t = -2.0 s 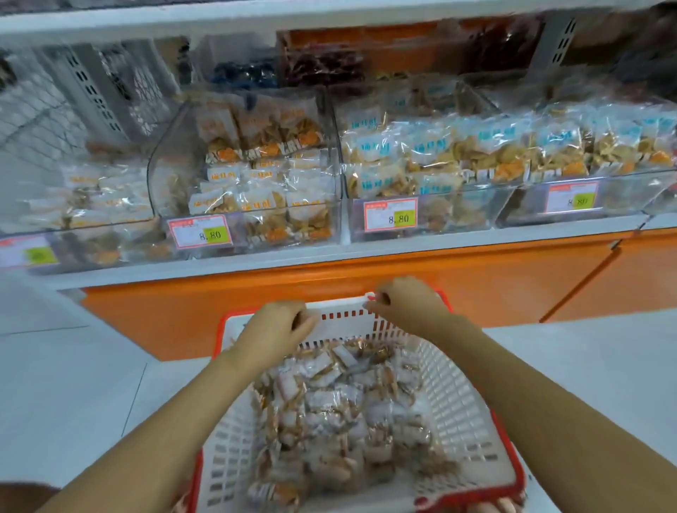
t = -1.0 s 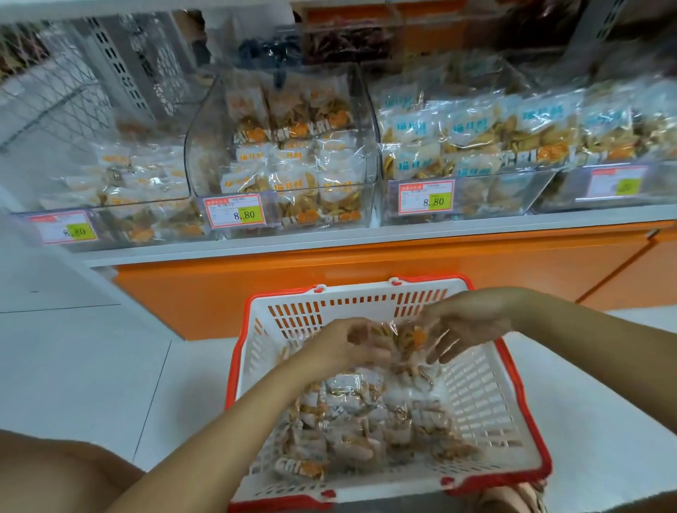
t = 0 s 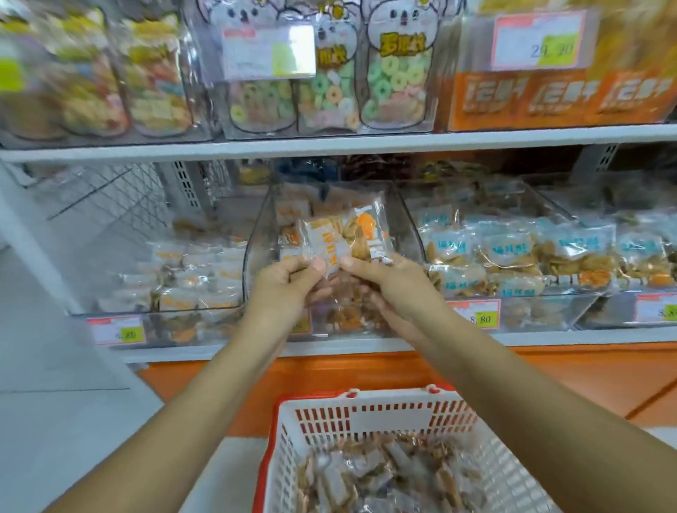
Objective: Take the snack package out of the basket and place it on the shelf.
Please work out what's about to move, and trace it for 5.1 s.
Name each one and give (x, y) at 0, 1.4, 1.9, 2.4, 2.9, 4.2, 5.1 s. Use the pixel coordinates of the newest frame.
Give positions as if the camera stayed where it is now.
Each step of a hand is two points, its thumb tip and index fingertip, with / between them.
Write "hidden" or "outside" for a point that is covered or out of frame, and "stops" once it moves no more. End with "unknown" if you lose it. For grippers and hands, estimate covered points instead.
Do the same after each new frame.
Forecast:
orange-label snack packet: (344, 235) (293, 236) stops
orange-label snack packet: hidden hidden hidden (303, 409) (322, 344) (335, 227) (335, 227)
left hand: (321, 262)/(331, 262) (279, 365)/(267, 384) (249, 487)/(246, 510) (287, 401)/(306, 402) (327, 321)/(312, 303) (266, 477)/(282, 449) (346, 377)/(353, 370)
right hand: (340, 262)/(346, 261) (280, 292)/(300, 306) (330, 485)/(341, 477) (316, 439)/(320, 436) (328, 353)/(321, 338) (328, 495)/(333, 502) (338, 408)/(332, 405)

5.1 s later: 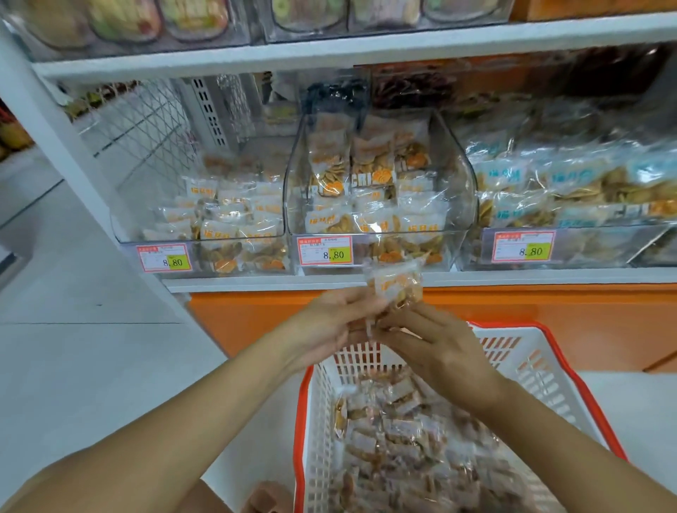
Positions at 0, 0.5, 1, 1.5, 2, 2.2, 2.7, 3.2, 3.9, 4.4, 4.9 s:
orange-label snack packet: (396, 291) (374, 196) (414, 159) stops
orange-label snack packet: hidden hidden hidden hidden hidden hidden (371, 335) (341, 277) (325, 175) stops
left hand: (393, 302)/(397, 298) (367, 205)/(364, 203) (342, 198)/(349, 191) (342, 288)/(327, 314) (311, 373)/(327, 363) (312, 377)/(320, 373) (354, 317)/(368, 342) (353, 248)/(340, 249) (294, 239)/(283, 199) (304, 400)/(308, 396) (305, 398)/(309, 393)
right hand: (383, 332)/(377, 329) (383, 195)/(378, 177) (430, 129)/(429, 124) (378, 232)/(390, 236) (401, 394)/(416, 370) (409, 405)/(406, 379) (388, 338)/(395, 327) (350, 292)/(342, 270) (326, 177)/(362, 158) (351, 386)/(346, 375) (356, 401)/(356, 404)

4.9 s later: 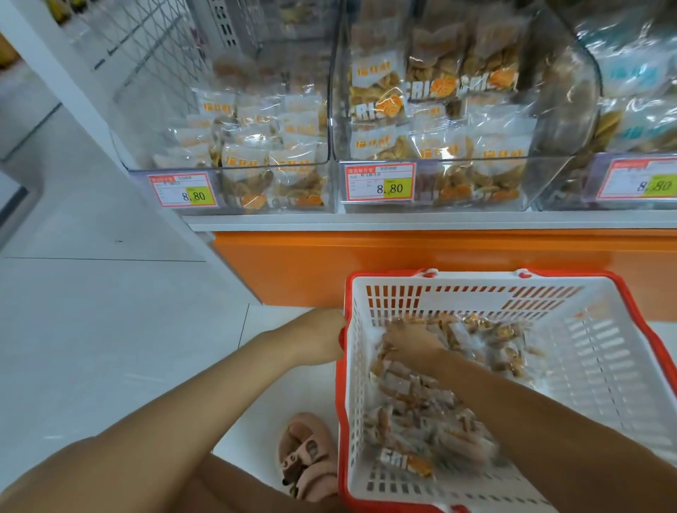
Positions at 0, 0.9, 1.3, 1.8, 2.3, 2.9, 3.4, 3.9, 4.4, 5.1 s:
orange-label snack packet: hidden (441, 69) (441, 80) (437, 85) stops
orange-label snack packet: hidden hidden hidden hidden hidden (411, 253) (459, 209) (497, 70) (496, 72) (503, 72)
left hand: (347, 347)/(349, 341) (382, 71)/(395, 104) (381, 126)/(389, 116) (384, 263)/(367, 278) (352, 334)/(353, 330) (414, 247)/(413, 251) (459, 204)/(447, 177) (409, 150)/(416, 134) (407, 176)/(419, 157) (353, 321)/(345, 327)
right hand: (392, 347)/(392, 348) (469, 78)/(467, 83) (453, 48)/(460, 69) (410, 228)/(434, 253) (399, 360)/(399, 368) (467, 259)/(464, 259) (483, 202)/(498, 200) (541, 30)/(545, 26) (509, 64)/(533, 35) (421, 340)/(436, 329)

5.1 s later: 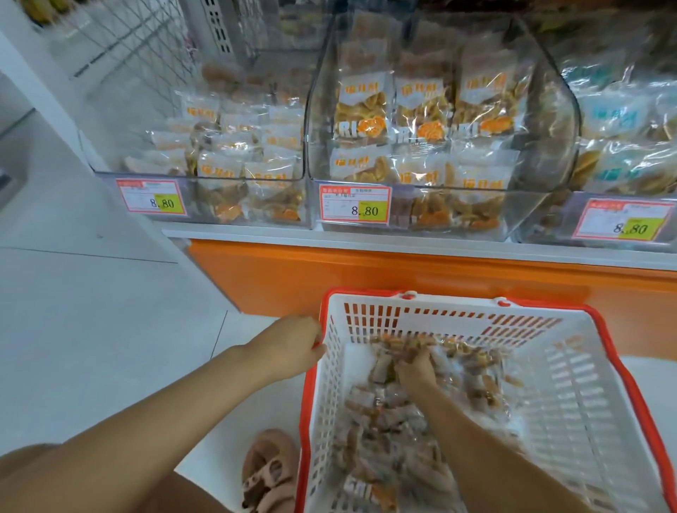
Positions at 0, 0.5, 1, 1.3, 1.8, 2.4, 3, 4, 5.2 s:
orange-label snack packet: hidden (394, 364) (383, 325) (412, 259) (366, 98) (359, 113) stops
orange-label snack packet: hidden hidden hidden hidden hidden hidden (386, 360) (407, 232) (426, 111)
left hand: (325, 341)/(317, 346) (330, 340)/(316, 351) (380, 296)/(392, 300) (411, 240)/(418, 226) (319, 144)/(302, 111) (327, 297)/(326, 316) (323, 340)/(313, 362) (401, 255)/(396, 231) (325, 354)/(344, 337)
right hand: (398, 361)/(415, 350) (414, 358)/(407, 354) (420, 382)/(422, 383) (440, 289)/(451, 244) (364, 102)/(384, 120) (369, 273)/(392, 294) (402, 357)/(393, 343) (405, 245)/(410, 226) (434, 359)/(427, 333)

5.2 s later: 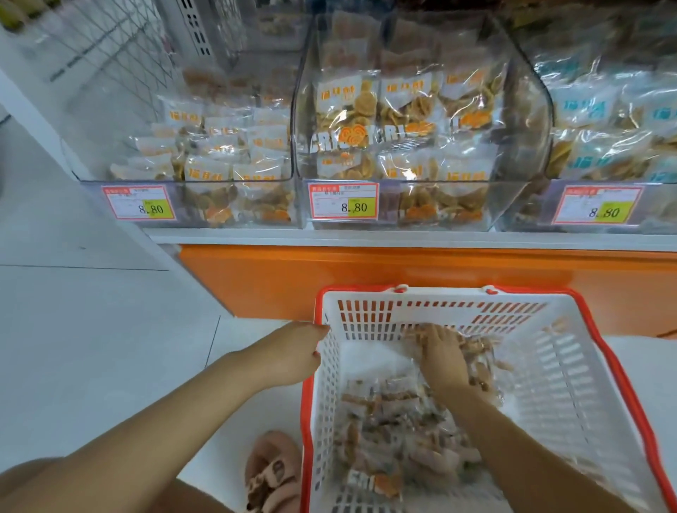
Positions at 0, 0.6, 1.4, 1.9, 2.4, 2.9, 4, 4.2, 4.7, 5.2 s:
orange-label snack packet: hidden (410, 329) (432, 216) (486, 76) (459, 109) (472, 110) stops
orange-label snack packet: hidden hidden hidden hidden hidden hidden (434, 401) (436, 386) (440, 260) (429, 67)
left hand: (322, 351)/(339, 333) (358, 329)/(350, 348) (434, 245)/(434, 211) (407, 178)/(398, 140) (418, 184)/(413, 170) (339, 340)/(329, 337) (381, 365)/(374, 375) (396, 348)/(372, 384) (424, 289)/(426, 257) (331, 160)/(314, 129)
right hand: (428, 349)/(420, 325) (416, 328)/(425, 337) (489, 214)/(479, 167) (507, 55)/(520, 16) (473, 89)/(485, 78) (480, 370)/(491, 363) (445, 414)/(447, 413) (431, 386)/(434, 369) (449, 323)/(486, 306) (424, 68)/(454, 74)

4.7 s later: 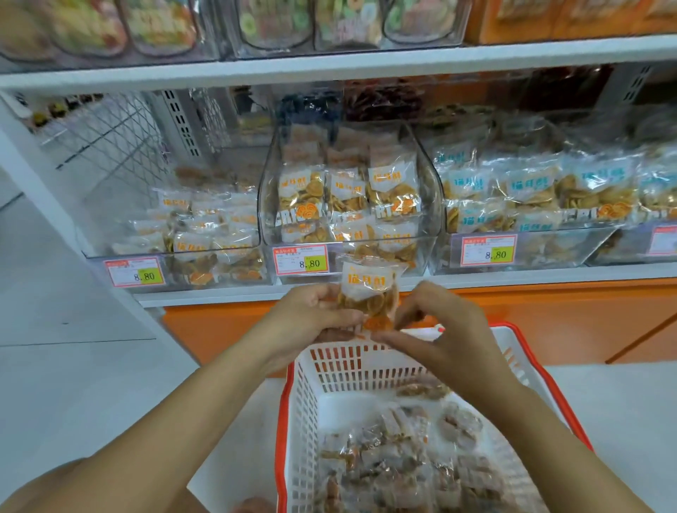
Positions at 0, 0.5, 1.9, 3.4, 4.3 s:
orange-label snack packet: (369, 296) (344, 168) (300, 217) stops
blue-label snack packet: hidden hidden hidden (581, 281) (626, 177)
left hand: (362, 321)/(364, 297) (286, 230)/(273, 209) (297, 410)/(282, 408) (539, 304)/(547, 325) (562, 207)/(551, 199)
right hand: (370, 339)/(397, 325) (341, 169)/(360, 172) outside/(358, 504) (620, 261)/(645, 263) (631, 192)/(645, 185)

